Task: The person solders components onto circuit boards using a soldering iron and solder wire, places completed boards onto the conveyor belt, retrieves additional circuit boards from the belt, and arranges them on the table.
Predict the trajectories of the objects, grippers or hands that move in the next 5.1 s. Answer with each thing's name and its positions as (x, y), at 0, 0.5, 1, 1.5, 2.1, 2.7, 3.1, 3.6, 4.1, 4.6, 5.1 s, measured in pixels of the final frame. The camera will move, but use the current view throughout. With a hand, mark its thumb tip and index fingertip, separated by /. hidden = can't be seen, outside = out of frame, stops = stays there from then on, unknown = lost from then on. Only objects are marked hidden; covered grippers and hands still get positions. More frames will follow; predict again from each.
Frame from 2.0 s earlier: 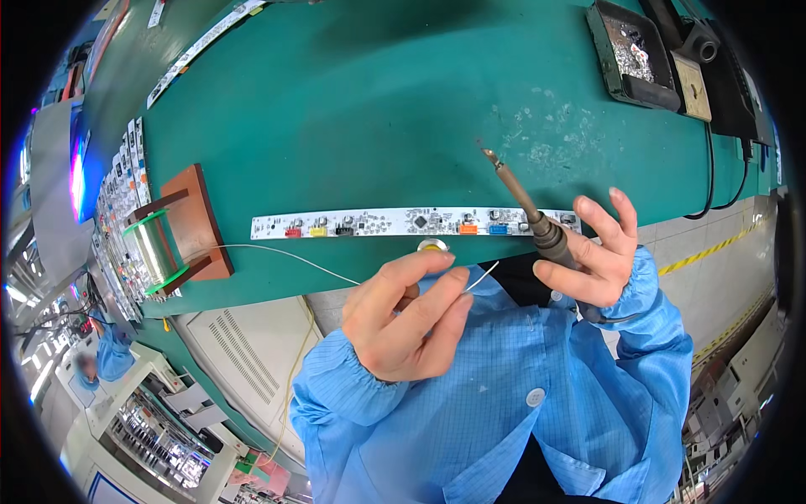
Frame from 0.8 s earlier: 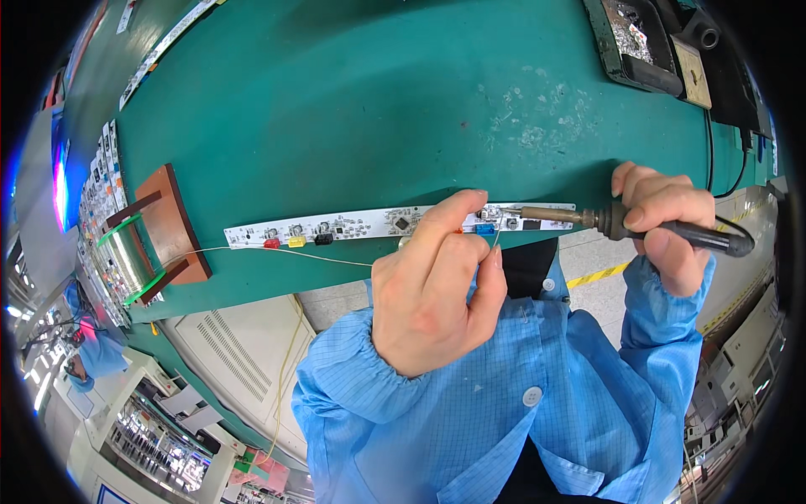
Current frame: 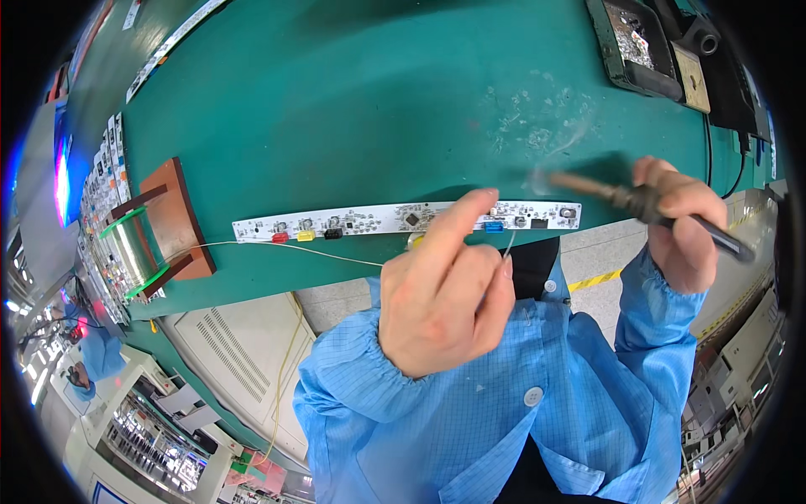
soldering iron: (645, 205) (674, 139) (603, 183) (686, 213) (674, 190) (671, 193) (674, 168) (679, 123) (683, 164) (663, 142) (665, 139)
solder wire: (327, 256) (350, 275) stops
long white circuit board: (407, 217) (407, 217) (398, 221) (442, 217) (459, 217) (458, 213) (463, 209) (482, 190) (316, 343) hidden (126, 14)
long white circuit board: (171, 43) (171, 43) (171, 43) (171, 43) (171, 43) (171, 43) (171, 43) (171, 43) (171, 43) (171, 43) (163, 21)
left hand: (492, 262)/(488, 264) (249, 247)/(226, 219) (247, 261)/(223, 224) (240, 249)/(219, 219) (238, 270)/(212, 243) (249, 261)/(221, 244) (250, 265)/(218, 246) (296, 288)/(261, 268) (176, 386)/(180, 372) (58, 103)/(66, 96) (171, 47)/(176, 30)
right hand: (680, 242)/(659, 203) (670, 177)/(680, 137) (568, 221)/(602, 195) (599, 228)/(682, 241) (614, 211)/(673, 182) (617, 227)/(682, 216) (611, 220)/(686, 185) (649, 163)/(682, 129) (673, 238)/(692, 176) (656, 193)/(672, 148) (652, 190)/(670, 143)

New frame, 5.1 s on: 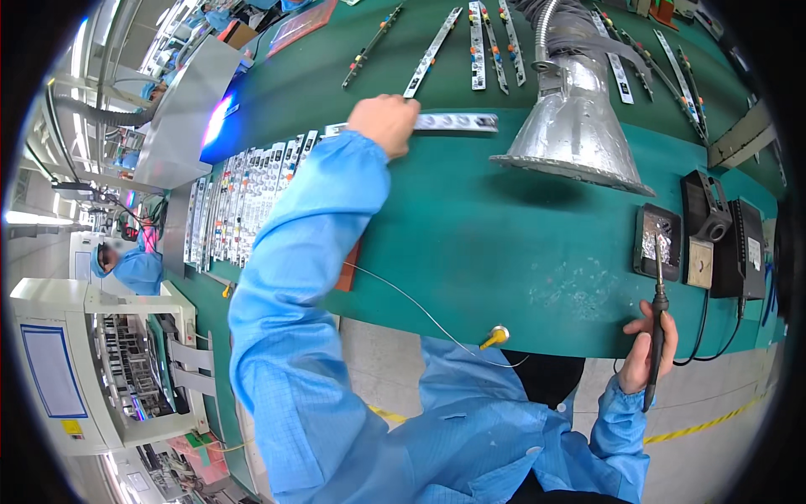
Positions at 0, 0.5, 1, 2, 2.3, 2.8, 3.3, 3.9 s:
soldering iron: (660, 306) (632, 326) (588, 307) (635, 340) (630, 334) (632, 330) (633, 331) (667, 298)
solder wire: (428, 315) (428, 315) (427, 309) (460, 306) (459, 308) (456, 311) (456, 310) (467, 326)
long white circuit board: (419, 122) (403, 280) (517, 293) stops
left hand: (396, 128)/(403, 117) (421, 300)/(416, 255) (500, 366)/(508, 350) (559, 332)/(558, 332) (559, 330)/(558, 331) (561, 334)/(559, 329) (560, 331)/(559, 331) (461, 315)/(463, 309)
right hand: (643, 339)/(664, 309) (594, 355)/(621, 336) (578, 331)/(585, 318) (648, 359)/(648, 340) (645, 348)/(643, 336) (648, 343)/(643, 331) (648, 347)/(644, 334) (655, 325)/(667, 298)

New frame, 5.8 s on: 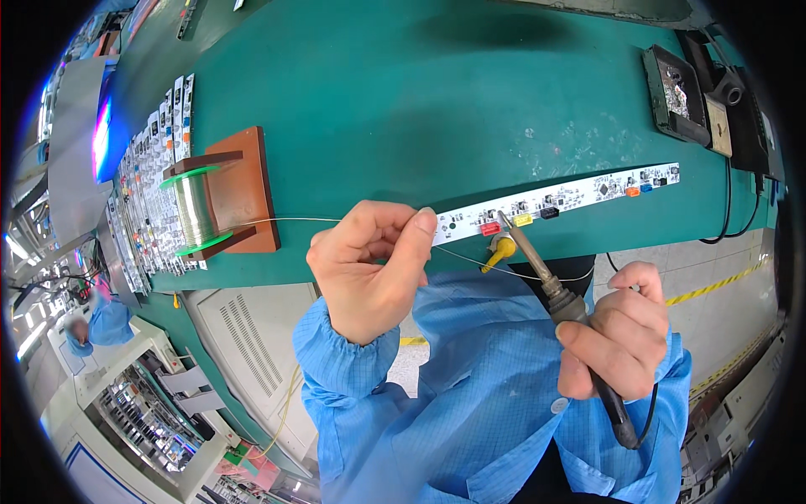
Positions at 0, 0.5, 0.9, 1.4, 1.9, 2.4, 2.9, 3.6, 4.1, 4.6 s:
soldering iron: (567, 309) (665, 282) (709, 168) (692, 184) (690, 177) (694, 207) (695, 175) (692, 172) (692, 176) (763, 195)
long white circuit board: (567, 197) (566, 196) (558, 189) (554, 194) (545, 200) (551, 260) (126, 32) outside stops
left hand: (424, 215)/(418, 222) (421, 215)/(417, 220) (400, 212)/(397, 208) (371, 225)/(362, 206) (372, 235)/(370, 211) (372, 293)/(372, 279) (107, 99)/(113, 89) outside outside outside
right hand: (562, 358)/(566, 325) (659, 343)/(664, 308) (694, 204)/(706, 172) (660, 213)/(689, 188) (661, 206)/(688, 179) (663, 238)/(700, 222) (680, 197)/(700, 164) (675, 204)/(697, 175) (673, 204)/(697, 178) (773, 203)/(764, 201)

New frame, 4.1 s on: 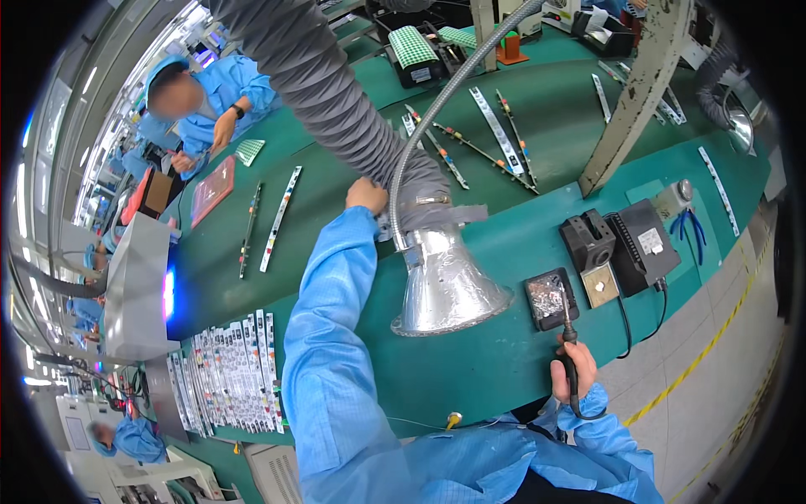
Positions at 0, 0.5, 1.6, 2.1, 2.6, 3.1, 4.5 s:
soldering iron: (569, 340) (645, 309) hidden hidden (611, 288) stops
bunch of white circuit boards: (384, 220) (458, 154) (474, 150) (451, 141) (422, 131) (427, 131) (429, 143)
left hand: (385, 187)/(372, 191) (394, 191)/(391, 191) (415, 414)/(402, 400) (412, 414)/(399, 399) (410, 410)/(397, 397) stops
right hand: (558, 363)/(568, 342) (653, 304)/(646, 308) (490, 135)/(508, 121) (445, 156)/(483, 120) (449, 155)/(452, 125) (442, 164)/(452, 121) (468, 164)/(472, 142)

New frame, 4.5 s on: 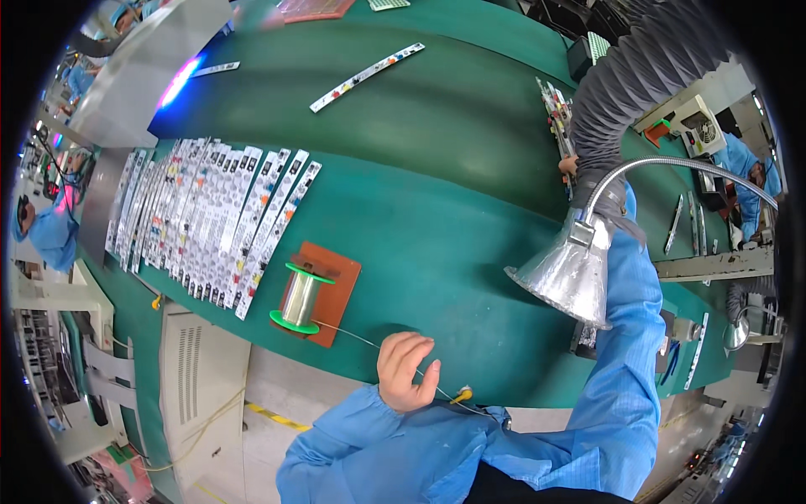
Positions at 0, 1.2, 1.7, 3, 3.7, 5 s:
bunch of white circuit boards: (558, 132) (462, 319) (473, 302) (488, 301) (498, 317) (498, 317)
long white circuit board: hidden hidden (474, 345) (470, 348) (478, 371) (491, 382)
long white circuit board: hidden hidden hidden (467, 330) (467, 330) (481, 355)
left hand: (433, 360)/(429, 345) (440, 420)/(443, 411) (433, 353)/(441, 319) (425, 285)/(429, 268) (415, 361)/(427, 355) (401, 334)/(399, 332)
right hand: (583, 178)/(591, 164) (521, 377)/(512, 317) (491, 370)/(493, 351) (554, 315)/(556, 307) (535, 387)/(539, 379) (556, 365)/(561, 358)

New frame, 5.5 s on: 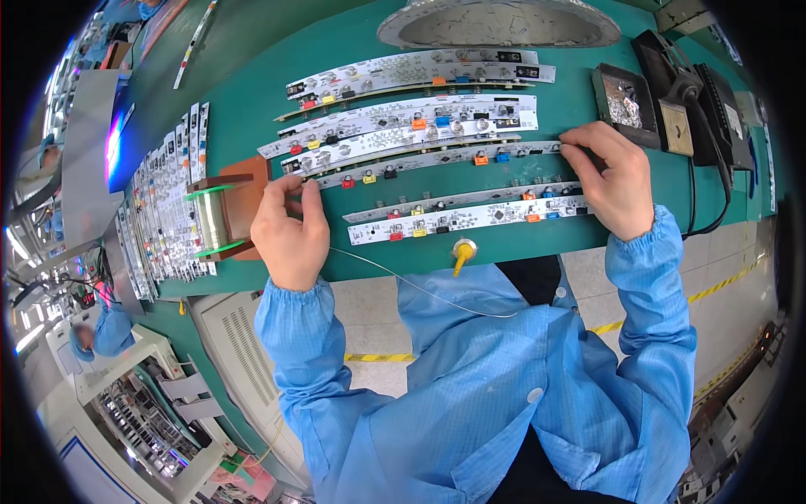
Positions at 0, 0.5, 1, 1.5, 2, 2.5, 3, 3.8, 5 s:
long white circuit board: (435, 157) (469, 181) stops
long white circuit board: (403, 150) (403, 150) (403, 150) (403, 150) (403, 150) (405, 138) (400, 149) (451, 153) (438, 155)
left hand: (309, 187)/(300, 184) (344, 192)/(339, 192) (346, 216)/(335, 200) (344, 243)/(337, 231) (348, 236)/(343, 228) (304, 169)/(299, 157) (292, 186)/(290, 172) (335, 174)/(323, 169) (279, 164)/(272, 143)
right hand: (575, 148)/(571, 136) (602, 157)/(602, 146) (601, 182)/(605, 162) (613, 201)/(620, 174) (611, 203)/(615, 182) (523, 126)/(525, 116) (524, 145)/(518, 129) (592, 144)/(593, 134) (530, 106)/(521, 86)

